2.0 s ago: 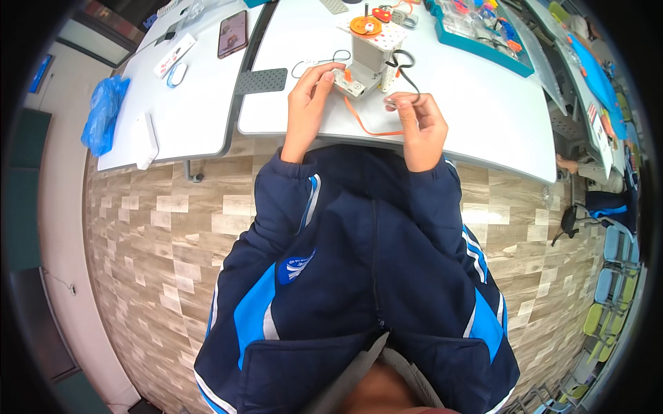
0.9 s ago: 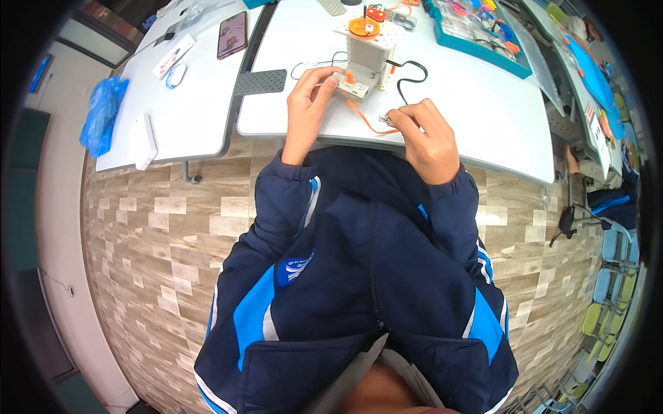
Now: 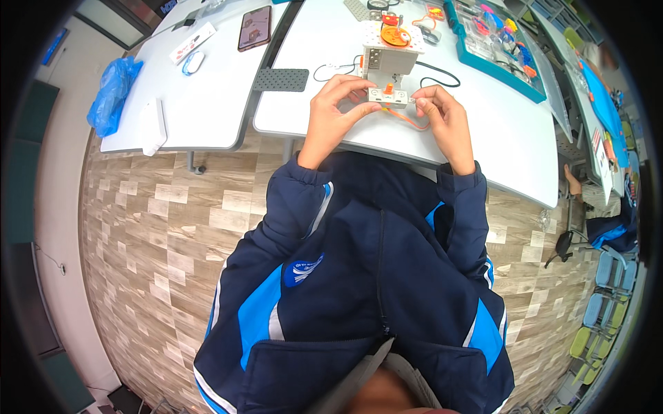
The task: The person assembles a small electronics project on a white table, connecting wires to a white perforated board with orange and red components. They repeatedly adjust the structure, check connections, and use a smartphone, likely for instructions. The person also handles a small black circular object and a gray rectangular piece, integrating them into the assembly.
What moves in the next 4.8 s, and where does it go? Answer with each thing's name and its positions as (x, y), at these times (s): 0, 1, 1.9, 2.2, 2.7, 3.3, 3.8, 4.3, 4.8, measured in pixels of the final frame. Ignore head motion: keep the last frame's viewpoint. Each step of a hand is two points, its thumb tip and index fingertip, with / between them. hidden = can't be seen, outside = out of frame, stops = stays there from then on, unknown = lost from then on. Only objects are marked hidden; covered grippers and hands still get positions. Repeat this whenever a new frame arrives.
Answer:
orange cable: (409, 121) (409, 121) (409, 121) (409, 121) (409, 121) (409, 121) (429, 122) (431, 140) (425, 150)
left hand: (379, 109)/(373, 86) (374, 105)/(370, 84) (357, 88)/(359, 71) (360, 91)/(361, 71) (365, 94)/(366, 73) (372, 101)/(368, 79) (387, 109)/(378, 88) (398, 111)/(381, 95) (412, 122)/(399, 101)
right hand: (417, 101)/(413, 98) (415, 108)/(415, 99) (390, 99)/(394, 97) (400, 105)/(406, 99) (403, 101)/(404, 95) (454, 106)/(472, 94) (447, 107)/(457, 91) (484, 118)/(466, 110) (475, 133)/(460, 132)

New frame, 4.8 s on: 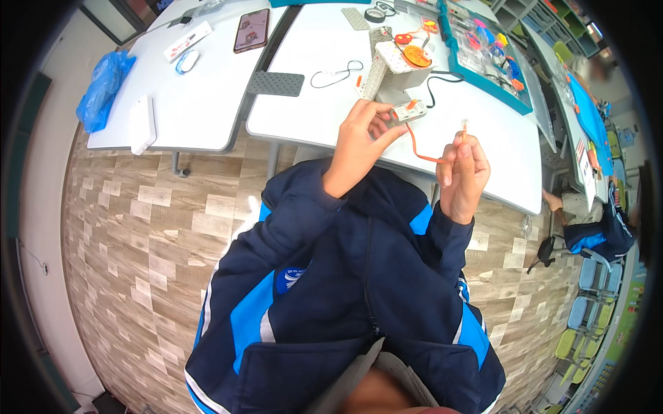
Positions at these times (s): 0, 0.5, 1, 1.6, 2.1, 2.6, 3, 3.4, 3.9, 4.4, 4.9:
orange cable: (428, 158) (407, 156) (430, 141) (433, 123) (431, 122) (434, 127) stops
left hand: (403, 132)/(391, 111) (395, 131)/(389, 110) (284, 75)/(282, 64) (241, 28)/(246, 16) (252, 40)/(253, 23) (244, 32)/(249, 24) (241, 31)/(250, 26) (235, 27)/(244, 26) (236, 30)/(247, 39) (233, 31)/(244, 33) (242, 34)/(248, 28)
right hand: (466, 144)/(451, 143) (471, 141)/(459, 137) (482, 130)/(472, 127) (473, 123)/(464, 122) (473, 124)/(464, 127) (472, 128)/(462, 120) stops

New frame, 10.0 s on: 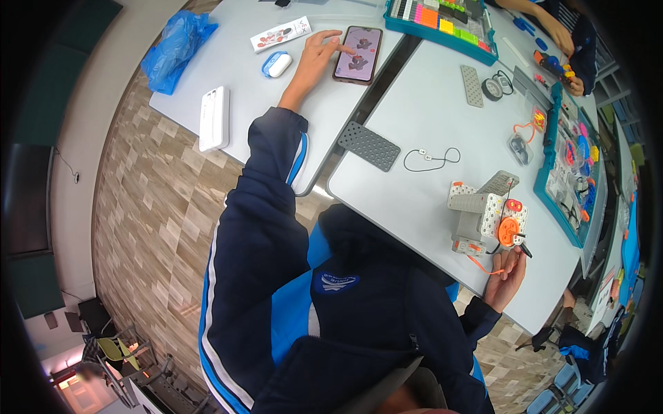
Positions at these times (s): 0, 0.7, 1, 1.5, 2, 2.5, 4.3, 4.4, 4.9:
white perforated model with orange wheel: (489, 216) (489, 216) (487, 208) (484, 204) (479, 213) (486, 218) (482, 228) (484, 223) (484, 220)
orange cable: (487, 271) (483, 270) (482, 272) (483, 284) (476, 279) (493, 260) (495, 241) (497, 236) (500, 232)
left hand: (336, 40)/(350, 50) (430, 210)/(460, 148) (465, 218)/(491, 150) (467, 211)/(471, 189) (467, 225)/(457, 206) (470, 242)/(452, 226) (469, 251)/(457, 224) (471, 247)/(458, 220) (471, 245)/(460, 217)

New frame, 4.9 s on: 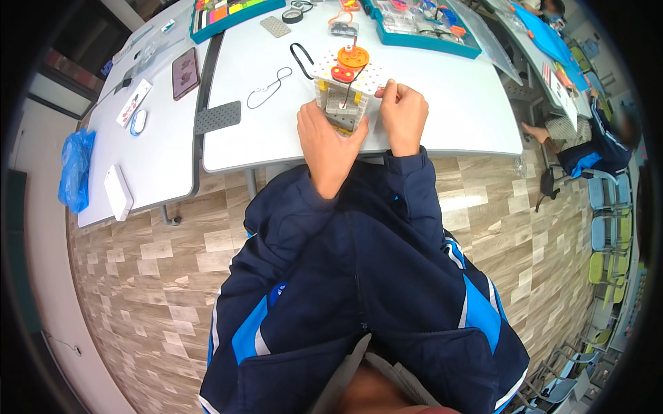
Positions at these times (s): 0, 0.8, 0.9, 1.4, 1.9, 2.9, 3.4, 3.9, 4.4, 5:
white perforated model with orange wheel: (345, 89) (345, 86) (342, 85) (333, 86) (322, 81) (334, 78) (330, 96) (316, 98) (306, 98) (307, 100)
left hand: (363, 121)/(326, 106) (363, 122)/(328, 105) (362, 121)/(327, 104) (354, 124)/(321, 103) (335, 123)/(314, 93) (341, 122)/(319, 92) (325, 133)/(311, 91) (311, 78)/(323, 68) (310, 77)/(320, 73) (307, 77)/(318, 73)
right hand: (390, 81)/(378, 93) (379, 77)/(374, 93) (378, 77)/(373, 94) (380, 77)/(376, 94) (359, 92)/(357, 76) (366, 94)/(363, 78) (381, 103)/(383, 98) (369, 101)/(374, 99) (360, 102)/(369, 106) (382, 104)/(381, 97)

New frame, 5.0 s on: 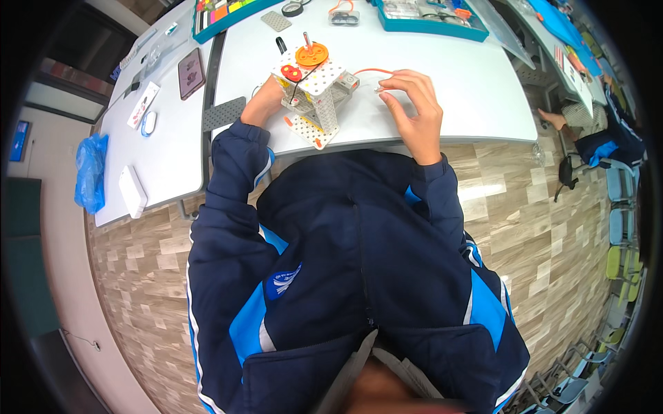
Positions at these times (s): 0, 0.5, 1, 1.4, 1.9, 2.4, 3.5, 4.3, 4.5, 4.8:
white perforated model with orange wheel: (314, 91) (315, 90) (318, 90) (318, 89) (317, 89) (315, 89) (318, 93) (322, 92) (325, 92) (329, 92)
orange cable: (378, 70) (388, 50) (377, 57) (383, 61) (384, 62) (377, 80) (366, 80) (368, 78) (367, 79) (376, 91)
left hand: (312, 69)/(323, 64) (316, 72)/(324, 65) (314, 71)/(323, 67) (319, 73)/(327, 65) (317, 72)/(327, 67) (316, 76)/(323, 68) (317, 72)/(327, 68) (318, 77)/(318, 62) (301, 84)/(298, 63) (315, 128)/(280, 99)
right hand: (385, 91)/(383, 84) (395, 86)/(397, 77) (398, 88)/(398, 80) (396, 91)/(398, 83) (389, 94)/(377, 80) (369, 99)/(376, 99) (356, 93)/(361, 96) (360, 93)/(365, 95) (363, 101)/(368, 84) (364, 100)/(365, 68)

